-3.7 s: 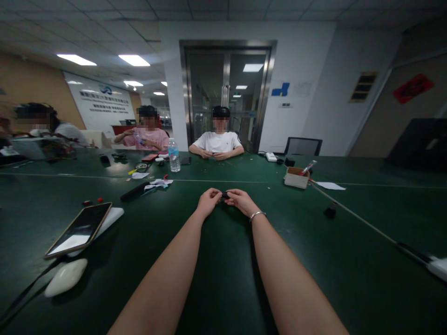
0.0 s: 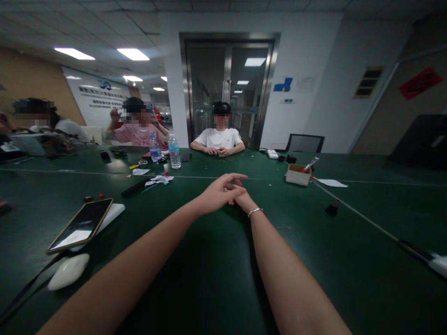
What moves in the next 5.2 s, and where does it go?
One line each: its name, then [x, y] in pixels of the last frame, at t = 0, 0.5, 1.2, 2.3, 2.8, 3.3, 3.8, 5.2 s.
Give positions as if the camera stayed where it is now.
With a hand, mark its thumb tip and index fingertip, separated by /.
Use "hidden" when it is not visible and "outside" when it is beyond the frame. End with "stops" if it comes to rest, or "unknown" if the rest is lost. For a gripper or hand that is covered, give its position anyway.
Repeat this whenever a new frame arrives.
left hand: [244, 191]/[247, 179] [225, 187]/[223, 192] [224, 192]/[221, 189] [224, 189]/[222, 192] [225, 193]/[222, 189] stops

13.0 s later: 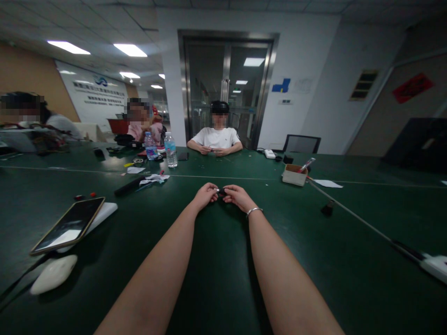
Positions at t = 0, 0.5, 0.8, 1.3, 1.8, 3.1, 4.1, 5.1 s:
small black block-shaped gadget: [221, 193] [219, 192] [218, 193] [217, 194] [219, 191] [220, 194] [220, 194] [144, 193]
left hand: [218, 188]/[217, 189] [217, 185]/[216, 193] [216, 183]/[215, 195] [217, 186]/[215, 191] [216, 185]/[217, 182] [215, 187]/[215, 196] [209, 179]/[212, 186] [147, 184]/[146, 185]
right hand: [224, 190]/[224, 188] [223, 191]/[223, 188] [222, 193]/[221, 190] [220, 195]/[221, 191] [219, 195]/[220, 192] [222, 201]/[220, 193] [220, 198]/[220, 191] unknown

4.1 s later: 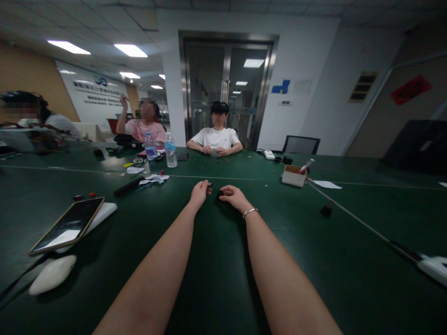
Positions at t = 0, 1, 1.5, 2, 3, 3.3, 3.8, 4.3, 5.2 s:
small black block-shaped gadget: [220, 195] [143, 193] [137, 194] [137, 195] [132, 198] stops
small black block-shaped gadget: [325, 211] [325, 211] [303, 202] [231, 194] [224, 193] [224, 192] [221, 193] [219, 195] [218, 194]
left hand: [209, 180]/[211, 186] [147, 184]/[146, 186] [141, 187]/[136, 188] [140, 189]/[139, 189] [140, 190]/[129, 189] [196, 184]/[193, 180] [218, 192]/[219, 190] [217, 191]/[215, 191] [215, 189]/[215, 193]

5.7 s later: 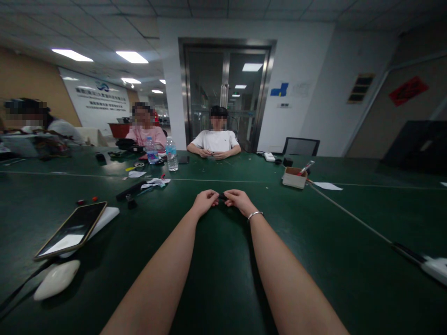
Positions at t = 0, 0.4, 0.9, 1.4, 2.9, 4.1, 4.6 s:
left hand: [220, 194]/[220, 196] [220, 195]/[219, 201] [215, 185]/[215, 198] [217, 190]/[217, 200] [220, 196]/[220, 195] stops

